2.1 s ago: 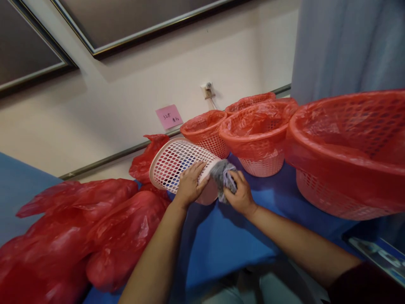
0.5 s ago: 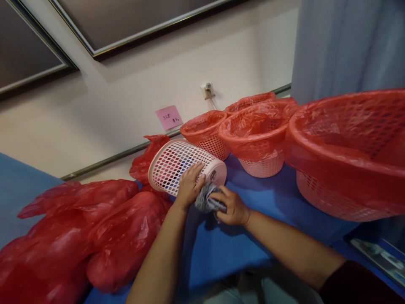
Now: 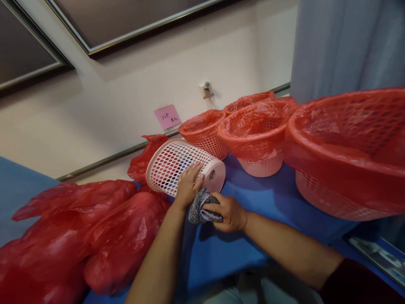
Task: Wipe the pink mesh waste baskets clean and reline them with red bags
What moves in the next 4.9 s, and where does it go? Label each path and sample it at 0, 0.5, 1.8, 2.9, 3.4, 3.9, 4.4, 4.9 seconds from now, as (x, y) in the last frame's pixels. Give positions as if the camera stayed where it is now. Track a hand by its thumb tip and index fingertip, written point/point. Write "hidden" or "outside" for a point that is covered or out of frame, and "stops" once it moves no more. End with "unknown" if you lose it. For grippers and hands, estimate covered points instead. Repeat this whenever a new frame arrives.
gray cleaning cloth: (202, 208) (221, 194) (206, 220) (214, 213) (218, 197) (221, 193) (212, 198) (211, 189)
right hand: (213, 217)/(203, 203) (223, 199)/(222, 191) (214, 228)/(208, 221) (217, 215)/(214, 208) (219, 206)/(218, 195) (222, 195)/(222, 189) (216, 209)/(211, 199) (214, 203)/(209, 189)

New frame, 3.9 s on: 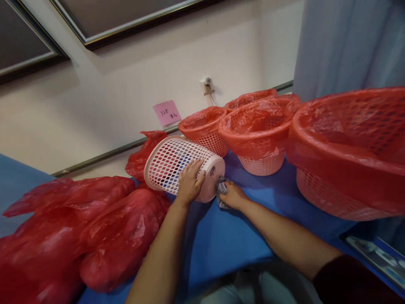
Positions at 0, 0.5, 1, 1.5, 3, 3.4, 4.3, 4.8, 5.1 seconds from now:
gray cleaning cloth: (221, 191) (211, 196) (211, 187) (219, 170) (217, 204) (226, 181) (225, 177) (227, 180) (211, 188)
right hand: (222, 193)/(222, 187) (215, 207)/(211, 197) (213, 201)/(209, 186) (217, 183)/(218, 168) (218, 207)/(215, 198) (224, 176)/(224, 170) (224, 176)/(225, 167) (225, 179)/(227, 170) (217, 202)/(207, 189)

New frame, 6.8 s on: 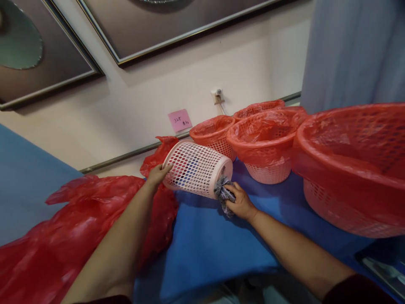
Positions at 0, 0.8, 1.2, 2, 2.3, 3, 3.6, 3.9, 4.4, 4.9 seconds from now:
pink mesh waste basket: (196, 170) (190, 189) (190, 186) (194, 182) (198, 190) (193, 188) (198, 186) (199, 185) (200, 186) (203, 185)
gray cleaning cloth: (224, 194) (236, 188) (234, 193) (234, 195) (244, 206) (216, 197) (207, 216) (217, 200) (223, 188) (221, 196)
left hand: (172, 164)/(172, 169) (169, 181)/(182, 174) (194, 181)/(200, 172) (188, 205)/(185, 203) (196, 225)/(194, 221) (194, 220)/(185, 217) (196, 223)/(194, 219) (197, 220)/(196, 218) (196, 221)/(199, 223) (202, 222)/(203, 225)
right hand: (228, 199)/(222, 187) (236, 186)/(236, 176) (233, 191)/(232, 181) (233, 193)/(232, 183) (232, 192)/(232, 183) (224, 209)/(216, 195) (219, 224)/(204, 216) (231, 204)/(220, 195) (233, 199)/(223, 189) (232, 205)/(221, 196)

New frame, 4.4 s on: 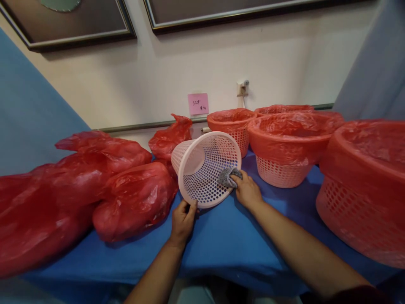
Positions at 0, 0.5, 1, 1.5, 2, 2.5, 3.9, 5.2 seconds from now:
pink mesh waste basket: (208, 168) (211, 168) (211, 168) (212, 168) (212, 169) (213, 168) (216, 167) (213, 168)
gray cleaning cloth: (229, 177) (225, 185) (215, 196) (214, 200) (214, 202) (222, 191) (240, 170) (227, 186)
left hand: (197, 200)/(198, 203) (203, 204)/(202, 207) (205, 205)/(205, 206) (206, 205)/(206, 208) (203, 202)/(204, 210) (204, 203)/(204, 210) (200, 201)/(200, 204) (204, 203)/(203, 210)
right hand: (237, 190)/(228, 179) (235, 196)/(225, 185) (229, 206)/(217, 194) (225, 210)/(211, 198) (226, 212)/(212, 200) (234, 200)/(223, 189) (247, 187)/(236, 175) (238, 199)/(226, 185)

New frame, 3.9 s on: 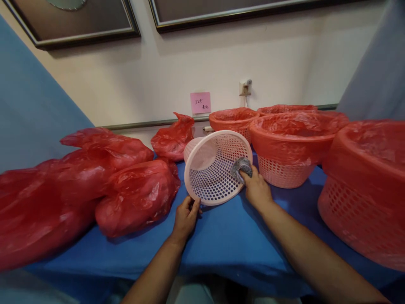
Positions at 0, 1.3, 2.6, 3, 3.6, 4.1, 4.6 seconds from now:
gray cleaning cloth: (241, 169) (228, 185) (222, 191) (238, 171) (222, 183) (213, 201) (243, 167)
left hand: (200, 199)/(201, 203) (204, 202)/(203, 209) (201, 201)/(201, 208) (199, 200)/(200, 206) (207, 204)/(206, 205) (204, 201)/(206, 203) (201, 200)/(200, 204)
right hand: (248, 187)/(236, 174) (239, 198)/(227, 184) (232, 201)/(222, 188) (246, 187)/(236, 174) (233, 197)/(223, 182) (221, 217)/(209, 199) (247, 184)/(240, 171)

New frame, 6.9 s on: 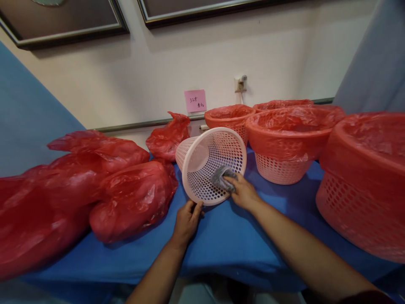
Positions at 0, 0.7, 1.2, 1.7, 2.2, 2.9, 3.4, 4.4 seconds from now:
pink mesh waste basket: (212, 165) (203, 166) (209, 164) stops
gray cleaning cloth: (223, 178) (211, 198) (213, 195) (221, 185) (233, 172) (235, 172) (237, 167) (211, 199)
left hand: (202, 202)/(203, 207) (200, 200)/(198, 212) (198, 199)/(195, 200) (204, 202)/(204, 202) (199, 201)/(198, 206) (198, 201)/(197, 206) (195, 200)/(194, 205) (197, 200)/(198, 205)
right hand: (233, 194)/(223, 180) (225, 209)/(210, 197) (226, 207)/(214, 194) (232, 198)/(221, 183) (239, 189)/(230, 176) (240, 190)/(231, 176) (244, 185)/(234, 171) (221, 210)/(209, 195)

